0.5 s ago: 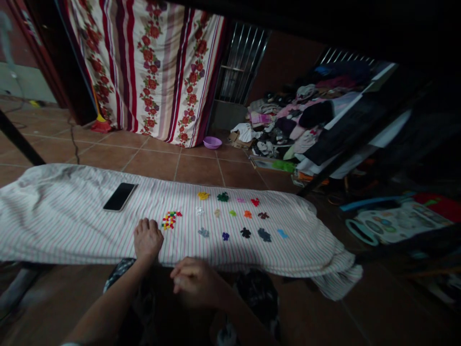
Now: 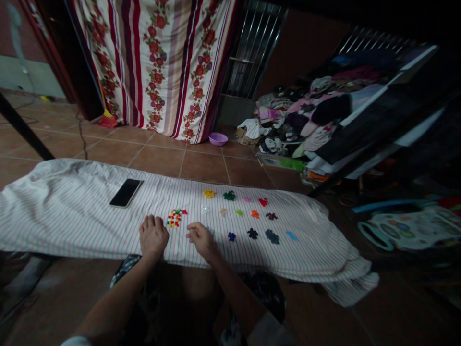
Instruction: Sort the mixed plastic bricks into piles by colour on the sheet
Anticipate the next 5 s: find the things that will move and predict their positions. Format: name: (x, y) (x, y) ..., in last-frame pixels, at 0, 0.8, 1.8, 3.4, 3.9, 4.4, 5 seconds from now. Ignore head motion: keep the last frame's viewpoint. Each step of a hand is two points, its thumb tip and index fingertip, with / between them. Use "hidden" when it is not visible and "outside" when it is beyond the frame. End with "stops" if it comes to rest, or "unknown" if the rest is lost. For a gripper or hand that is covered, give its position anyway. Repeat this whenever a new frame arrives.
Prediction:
small red brick: hidden (185, 214) (262, 203) hidden hidden hidden hidden
right hand: (190, 229)/(185, 230) (188, 215)/(188, 214) (261, 205)/(258, 204) unknown

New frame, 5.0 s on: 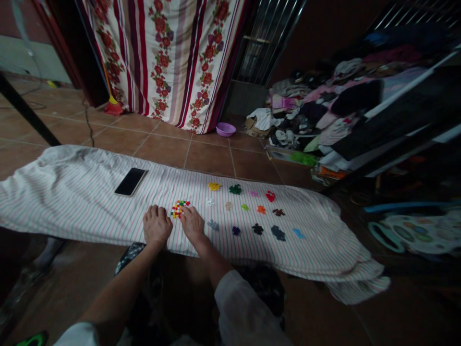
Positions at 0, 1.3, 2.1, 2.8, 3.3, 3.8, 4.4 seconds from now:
small yellow brick: (181, 212) (209, 193) (220, 186) (217, 188) hidden hidden hidden
right hand: (182, 215)/(180, 210) (209, 195)/(206, 192) (222, 187)/(218, 185) (219, 188)/(216, 187) (192, 202)/(187, 202) (188, 206)/(184, 205) (188, 205)/(186, 206)

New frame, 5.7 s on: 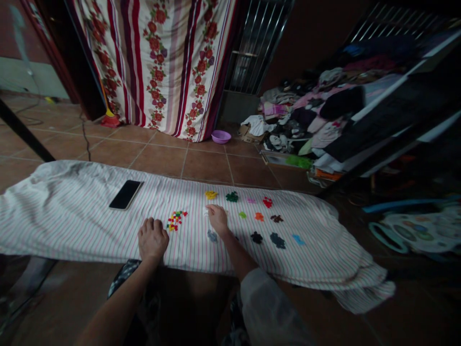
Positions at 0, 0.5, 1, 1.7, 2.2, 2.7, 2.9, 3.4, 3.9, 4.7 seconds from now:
left hand: (160, 229)/(159, 225) (160, 230)/(160, 224) (196, 242)/(196, 231) (205, 243)/(208, 232) (203, 240)/(204, 232) (205, 241)/(204, 231) (204, 241)/(204, 232) (206, 241)/(206, 232) (203, 240)/(203, 230) (199, 240)/(199, 230)
right hand: (211, 210)/(205, 208) (218, 240)/(212, 231) (215, 243)/(211, 233) (216, 242)/(207, 233) (216, 243)/(209, 234) (214, 242)/(206, 232) (216, 241)/(208, 233) stops

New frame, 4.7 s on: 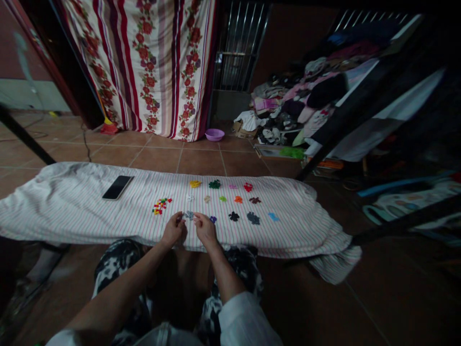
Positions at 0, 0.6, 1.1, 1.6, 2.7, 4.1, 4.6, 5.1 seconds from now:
small red brick: hidden hidden hidden hidden (166, 205) (249, 190) hidden hidden
left hand: (182, 221)/(183, 213) (181, 241)/(188, 228) (165, 248)/(174, 231) (163, 250)/(174, 230) (173, 249)/(175, 229) stops
right hand: (199, 222)/(192, 215) (194, 224)/(188, 222) (196, 232)/(189, 228) (178, 215)/(176, 217) (167, 206)/(166, 206) (250, 192)/(248, 191) unknown

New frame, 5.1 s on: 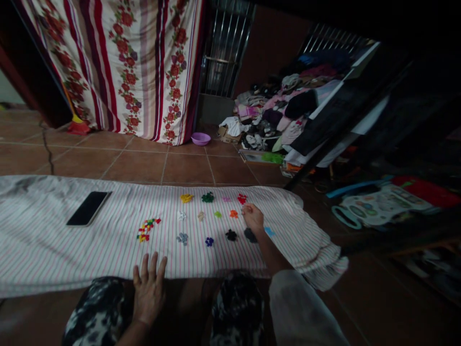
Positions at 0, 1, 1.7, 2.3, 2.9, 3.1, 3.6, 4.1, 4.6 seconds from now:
small red brick: hidden (147, 236) (149, 236) (158, 234) (227, 210) (243, 205) (245, 198) hidden hidden
right hand: (246, 209)/(243, 207) (150, 239)/(146, 235) (152, 238)/(151, 236) (159, 238)/(156, 235) (224, 211)/(226, 208) (239, 206)/(242, 204) (245, 200)/(247, 197) unknown

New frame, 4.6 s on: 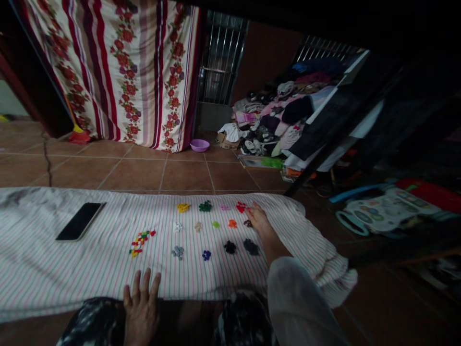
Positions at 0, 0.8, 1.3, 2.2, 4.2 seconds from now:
small red brick: hidden hidden hidden (140, 248) (244, 209)
right hand: (248, 207)/(249, 202) (239, 214)/(240, 212) (180, 238)/(180, 237) (144, 251)/(138, 248) (245, 212)/(243, 209)

